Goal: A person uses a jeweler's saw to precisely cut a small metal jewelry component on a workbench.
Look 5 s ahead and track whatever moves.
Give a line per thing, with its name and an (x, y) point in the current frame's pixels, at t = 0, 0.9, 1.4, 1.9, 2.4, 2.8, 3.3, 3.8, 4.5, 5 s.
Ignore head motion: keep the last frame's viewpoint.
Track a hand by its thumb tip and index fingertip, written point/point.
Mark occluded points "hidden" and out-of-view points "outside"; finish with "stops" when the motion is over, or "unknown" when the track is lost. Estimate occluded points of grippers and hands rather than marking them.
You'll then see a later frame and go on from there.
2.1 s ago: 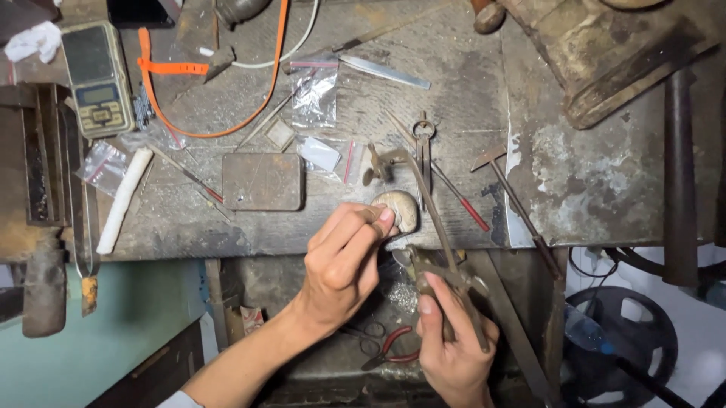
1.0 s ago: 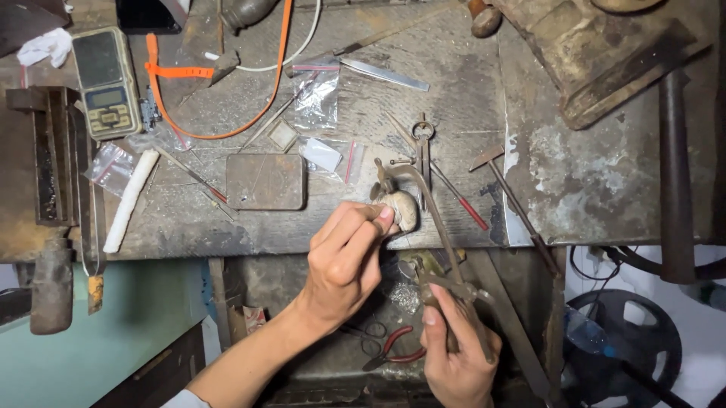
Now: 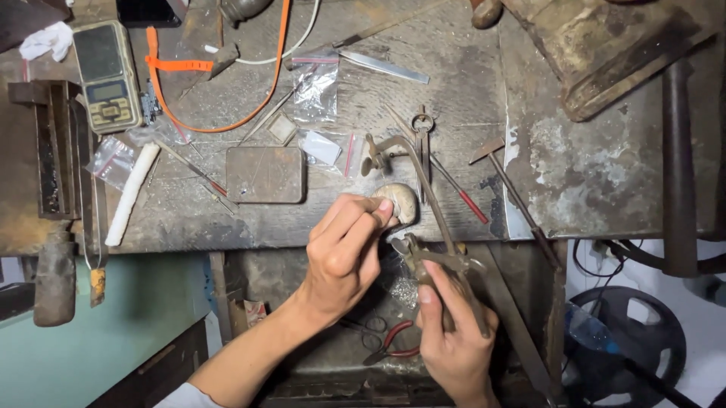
jeweler's saw: (439, 220) (441, 222) (451, 250) (440, 227) (444, 225) (439, 230) (441, 224) (447, 237) (441, 231) (440, 225)
right hand: (427, 295)/(428, 272) (428, 299)/(427, 273) (433, 311)/(432, 285) (428, 298)/(426, 272) stops

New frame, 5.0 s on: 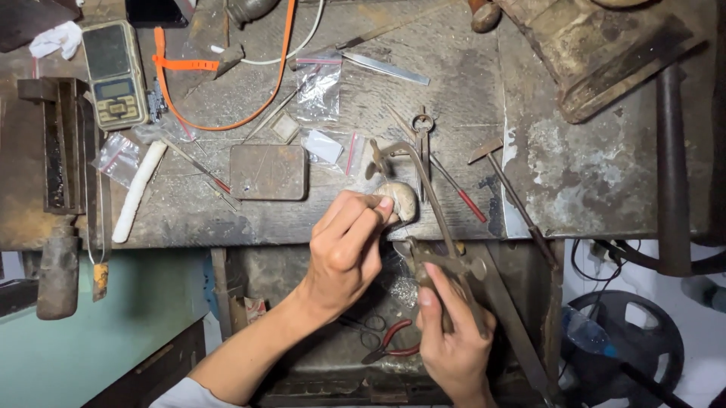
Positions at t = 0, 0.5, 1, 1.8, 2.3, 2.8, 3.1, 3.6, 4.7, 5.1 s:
jeweler's saw: (440, 224) (466, 250) (498, 213) (517, 219) (538, 250) (524, 256) (520, 251) (417, 292) (409, 302) (491, 297)
small silver ring: hidden (385, 206) (388, 206) (368, 199) (360, 226) (349, 224) stops
white wax stick: (136, 190) (136, 190) (136, 190) (136, 190) (136, 190) (136, 190) (138, 191) (332, 311) (310, 293) (243, 204)
small clear zip bag with red strip: (119, 159) (119, 159) (119, 159) (119, 159) (119, 159) (119, 159) (119, 159) (307, 347) (338, 295) (272, 229)
rectangular steel block: (269, 172) (269, 172) (269, 172) (269, 172) (269, 172) (269, 172) (269, 172) (269, 172) (269, 172) (254, 158)
small square metal piece: (285, 128) (285, 128) (285, 128) (285, 128) (285, 128) (285, 128) (285, 128) (285, 128) (285, 128) (286, 112)
left hand: (385, 212)/(377, 229) (382, 214)/(380, 226) (380, 218)/(378, 195) (355, 220)/(347, 184) (351, 246)/(345, 211) (240, 219)/(230, 198) (142, 201)/(121, 184) (317, 324)/(331, 295) (303, 290)/(322, 268) (244, 221)/(242, 199)
right hand: (427, 299)/(427, 274) (446, 316)/(447, 293) (450, 299)/(459, 263) (461, 312)/(471, 271) (474, 331)/(491, 289) (466, 338)/(483, 295) (462, 332)/(484, 288) (397, 351)/(408, 328) (397, 352)/(409, 331) (444, 341)/(455, 325)

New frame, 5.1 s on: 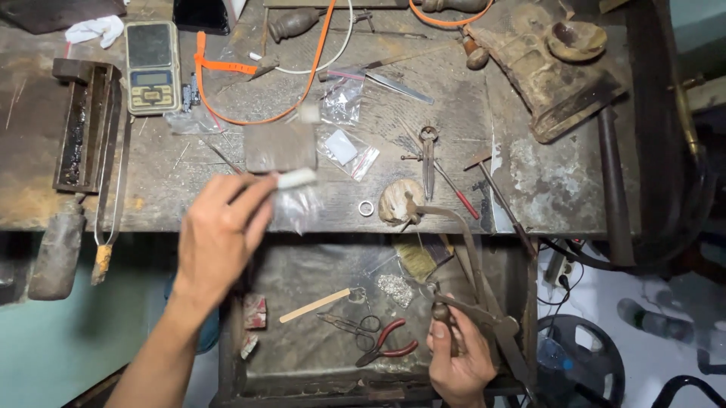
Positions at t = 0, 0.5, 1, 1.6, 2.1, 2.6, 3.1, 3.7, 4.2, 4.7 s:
jeweler's saw: (479, 283) (496, 270) (507, 269) (499, 248) (450, 228) (443, 225) (443, 220) (445, 224) (451, 231) (443, 214)
small silver ring: (365, 209) (365, 209) (365, 209) (403, 198) stops
white wax stick: (267, 187) (240, 173) stops
small clear zip bag with red strip: (294, 210) (290, 193) (286, 176) stops
rectangular steel block: (280, 147) (265, 128) stops
zip bag with white packet: (347, 151) (352, 157) (298, 124) (288, 127) stops
left hand: (272, 198)/(273, 178) (307, 183)/(358, 137) (295, 115)/(292, 73) (404, 203)/(406, 188) (407, 197)/(404, 190) (404, 199)/(403, 196) stops
right hand: (439, 325)/(447, 311) (450, 320)/(461, 304) (457, 316)/(477, 297) (443, 315)/(483, 280) (432, 284)/(433, 263) (432, 276)/(430, 258) (433, 273)/(431, 255) (434, 279)/(433, 260) (437, 282)/(436, 262) (432, 270)/(432, 249)

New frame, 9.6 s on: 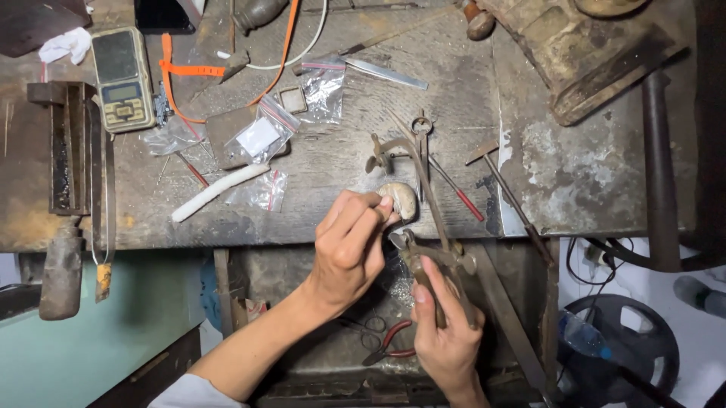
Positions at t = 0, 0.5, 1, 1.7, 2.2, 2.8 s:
jeweler's saw: (438, 220) (441, 218) (439, 215) (440, 211) (442, 216) (452, 246)
right hand: (421, 286)/(424, 258) (421, 284)/(426, 256) (421, 283)/(425, 256) (423, 285)/(426, 257) (433, 293)/(440, 267) (433, 310)/(438, 287)

